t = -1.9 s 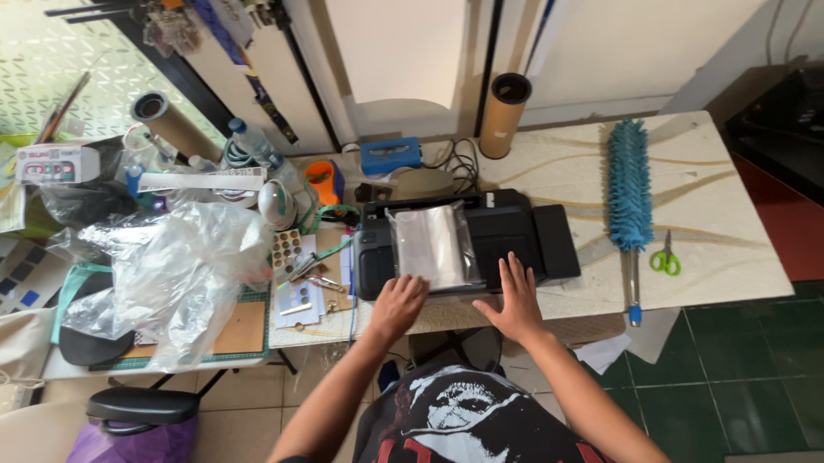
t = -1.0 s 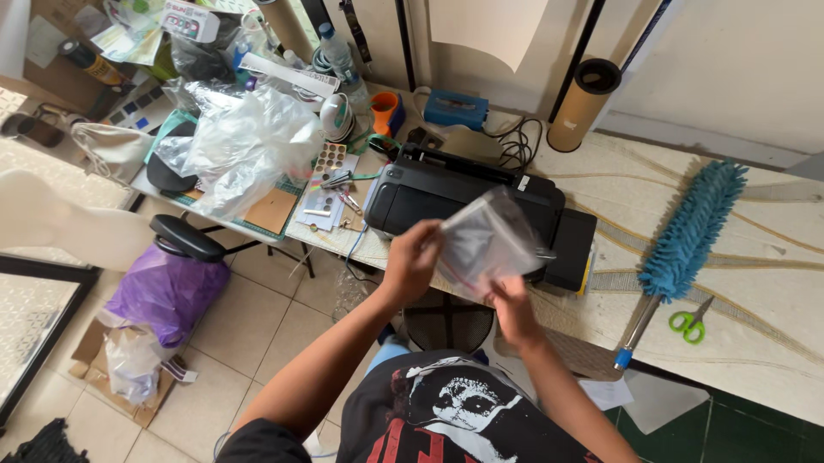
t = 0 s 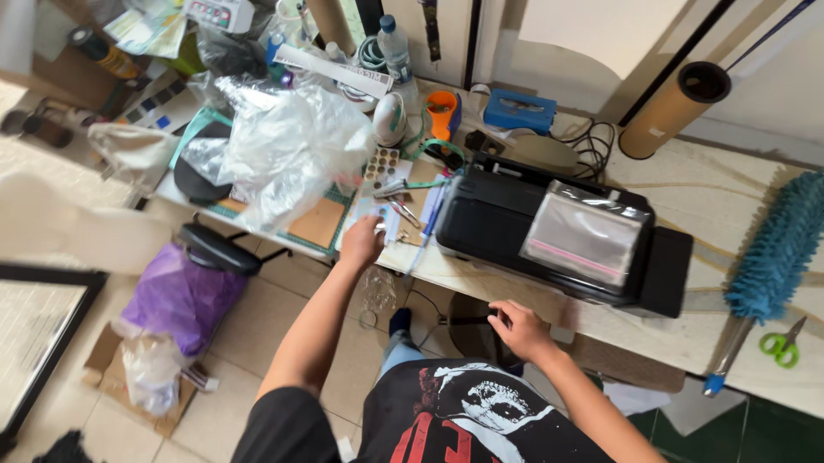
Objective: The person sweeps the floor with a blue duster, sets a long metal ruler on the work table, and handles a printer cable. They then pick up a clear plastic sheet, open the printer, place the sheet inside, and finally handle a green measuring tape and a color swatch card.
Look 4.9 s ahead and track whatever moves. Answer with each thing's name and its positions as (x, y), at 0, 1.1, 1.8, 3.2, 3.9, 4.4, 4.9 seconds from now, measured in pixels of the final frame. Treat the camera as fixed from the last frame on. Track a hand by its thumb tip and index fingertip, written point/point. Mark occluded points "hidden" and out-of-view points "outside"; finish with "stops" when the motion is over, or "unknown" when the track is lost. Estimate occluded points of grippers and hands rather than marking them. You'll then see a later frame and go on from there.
bunch of snips and small metal tools: (399, 201) (461, 269) (520, 206) (510, 214) stops
holographic dot sticker sheet with white paper: (380, 176) (380, 176) (380, 176) (384, 187) (379, 205) (365, 207) (353, 213)
left hand: (384, 231)/(382, 220) (406, 219)/(414, 218) (405, 267)/(402, 252) (384, 206)/(373, 195) (367, 212)/(366, 207) (371, 228)/(356, 222) (345, 237)/(333, 231)
right hand: (493, 318)/(493, 307) (479, 260)/(468, 259) (507, 213)/(527, 215) (508, 313)/(510, 310) (512, 313)/(513, 307) (494, 312)/(494, 308) (484, 297)/(483, 294)

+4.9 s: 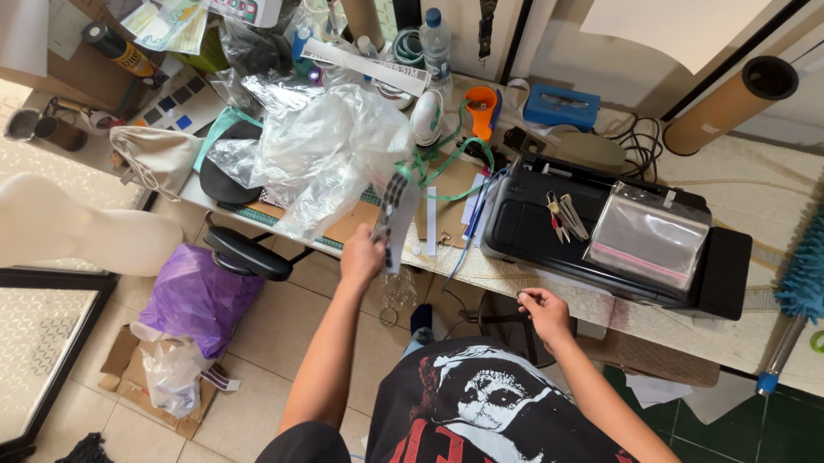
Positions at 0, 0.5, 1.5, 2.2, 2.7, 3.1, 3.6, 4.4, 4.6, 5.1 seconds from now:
holographic dot sticker sheet with white paper: (394, 216) (399, 256) (772, 317) stops
green measuring tape: (444, 171) (444, 171) (444, 171) (444, 171) (444, 171) (444, 171) (440, 155) (539, 324) (524, 382) outside
left hand: (382, 239)/(369, 233) (404, 275)/(406, 259) (744, 333)/(732, 326) (435, 303)/(430, 295) (408, 278)/(414, 268) (353, 304)/(355, 301) (435, 167)/(438, 175) (355, 262)/(345, 267) (297, 245)/(293, 250) (609, 462)/(601, 448)
right hand: (522, 297)/(521, 294) (470, 295)/(467, 292) (766, 412)/(767, 407) (594, 330)/(593, 326) (516, 318)/(514, 313) (414, 321)/(406, 303) (474, 306)/(481, 291) (722, 354)/(719, 345) outside (595, 457)/(623, 433)

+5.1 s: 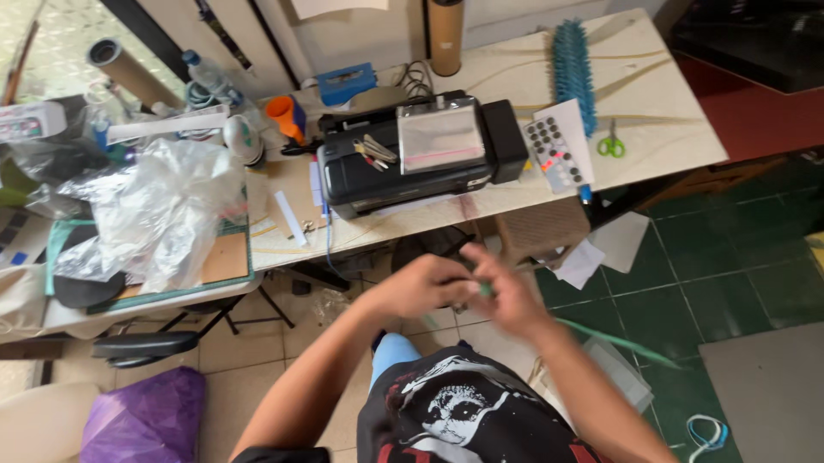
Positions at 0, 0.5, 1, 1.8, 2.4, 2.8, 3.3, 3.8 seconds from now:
green measuring tape: (485, 291) (478, 279) (470, 241) (523, 231) (595, 223) (574, 220) (573, 226) (564, 212)
left hand: (466, 293)/(465, 291) (438, 233)/(453, 243) (458, 262)/(469, 263) (527, 210)/(538, 219) (560, 209)/(566, 212) (567, 199)/(582, 196) (566, 226)/(580, 225) (522, 195)/(529, 197)
right hand: (472, 304)/(476, 271) (499, 290)/(492, 282) (499, 221)/(489, 207) (546, 214)/(532, 206) (624, 205)/(603, 218) (564, 236)/(558, 223) (586, 191)/(583, 178) (573, 214)/(557, 221)

